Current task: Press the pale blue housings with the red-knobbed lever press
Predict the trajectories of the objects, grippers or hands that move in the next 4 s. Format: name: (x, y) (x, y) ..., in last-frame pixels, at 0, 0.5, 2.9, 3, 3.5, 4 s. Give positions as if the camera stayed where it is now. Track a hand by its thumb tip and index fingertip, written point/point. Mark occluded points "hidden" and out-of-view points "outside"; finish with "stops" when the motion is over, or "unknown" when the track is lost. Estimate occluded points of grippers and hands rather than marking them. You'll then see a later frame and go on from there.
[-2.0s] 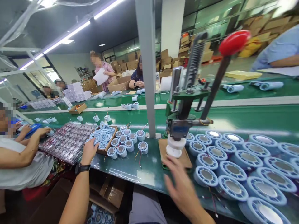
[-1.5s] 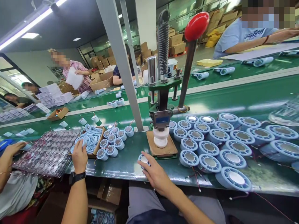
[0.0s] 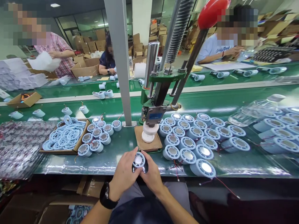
pale blue housing: (139, 162) (138, 163) (152, 141) (165, 156) (237, 157) (232, 154)
right hand: (141, 166)/(140, 153) (141, 166)/(139, 151) (150, 145)/(158, 134) (165, 157)/(172, 147) (233, 159)/(251, 151) (129, 151)/(121, 142)

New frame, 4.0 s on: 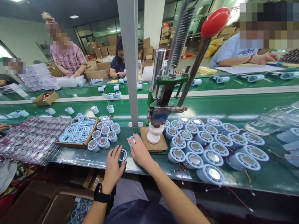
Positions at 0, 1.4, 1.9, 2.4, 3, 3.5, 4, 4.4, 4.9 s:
pale blue housing: (132, 141) (153, 134) (155, 136) (155, 136) (155, 136) (157, 146) (278, 177) (275, 171) (275, 171)
pale blue housing: (110, 109) (110, 109) (110, 109) (120, 108) (137, 142) (137, 142) (137, 142) (137, 142) (145, 161)
pale blue slotted ring: hidden hidden hidden hidden hidden hidden (87, 130) (124, 157) (125, 157)
left hand: (124, 160)/(123, 148) (156, 138)/(153, 127) (125, 117)/(123, 109) (126, 109)/(124, 106) (140, 146)/(132, 138) (89, 136)/(87, 136) (90, 131)/(91, 127) (120, 154)/(123, 150) (127, 163)/(121, 144)
right hand: (134, 150)/(127, 141) outside/(201, 41) unknown

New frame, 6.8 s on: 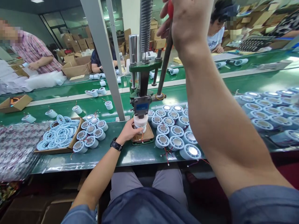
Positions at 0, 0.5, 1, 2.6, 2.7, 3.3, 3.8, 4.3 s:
red-knobbed press lever: (166, 55) (180, 126) (162, 60) (166, 48) stops
pale blue housing: (140, 125) (140, 126) (140, 126) (226, 155) (217, 154) (203, 141) stops
pale blue housing: (109, 105) (109, 105) (108, 106) (117, 133) (117, 133) (117, 133) (123, 148) (127, 153)
pale blue slotted ring: hidden hidden hidden (100, 155) (109, 155) (112, 149) (110, 150) (126, 150)
left hand: (146, 129)/(145, 120) (104, 104)/(103, 96) (114, 105)/(110, 103) (98, 151)/(96, 147) (109, 152)/(108, 149) (112, 154)/(111, 142) (113, 154)/(102, 140) (126, 156)/(119, 138)
right hand: outside (186, 151)/(183, 155) outside/(160, 9) (216, 153)/(232, 148) (213, 149)/(219, 145) (145, 149)/(143, 135) (123, 152)/(119, 140) (125, 154)/(129, 140)

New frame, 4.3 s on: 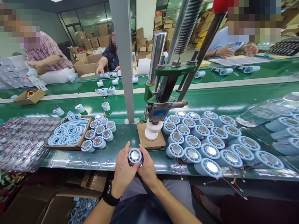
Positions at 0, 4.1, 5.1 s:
pale blue housing: hidden (125, 138) (146, 158)
left hand: (135, 161)/(129, 142) (69, 131)/(69, 128) (125, 159)/(127, 146)
right hand: (134, 160)/(139, 145) (123, 148)/(122, 137) (145, 164)/(139, 155)

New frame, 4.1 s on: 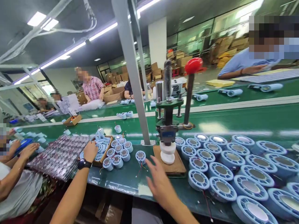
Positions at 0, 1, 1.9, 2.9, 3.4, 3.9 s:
pale blue housing: (141, 157) (162, 182) (155, 180) (167, 151) stops
pale blue slotted ring: hidden (142, 175) (156, 178) hidden hidden hidden
left hand: (96, 145)/(96, 143) (141, 180)/(143, 166) (157, 185)/(151, 166) (175, 161)/(167, 144) (170, 160)/(161, 141) unknown
right hand: (139, 168)/(138, 155) (162, 189)/(155, 177) (158, 186)/(155, 170) (244, 197)/(228, 194) unknown

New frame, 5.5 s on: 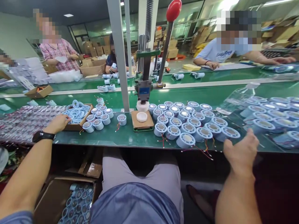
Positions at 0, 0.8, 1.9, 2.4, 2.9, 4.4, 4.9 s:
red-knobbed press lever: (167, 44) (167, 44) (167, 44) (167, 44) (167, 44) (164, 105) (165, 51)
pale blue housing: (121, 119) (121, 119) (131, 132) (127, 131) (127, 130) (142, 106) (141, 106)
pale blue slotted ring: hidden (116, 135) (117, 134) (128, 132) (128, 132) hidden hidden
right hand: (222, 137)/(243, 127) (124, 127)/(121, 120) (129, 137)/(127, 129) (129, 138)/(130, 125) (128, 137)/(132, 124) (180, 127)/(172, 118) (161, 64)/(172, 44)

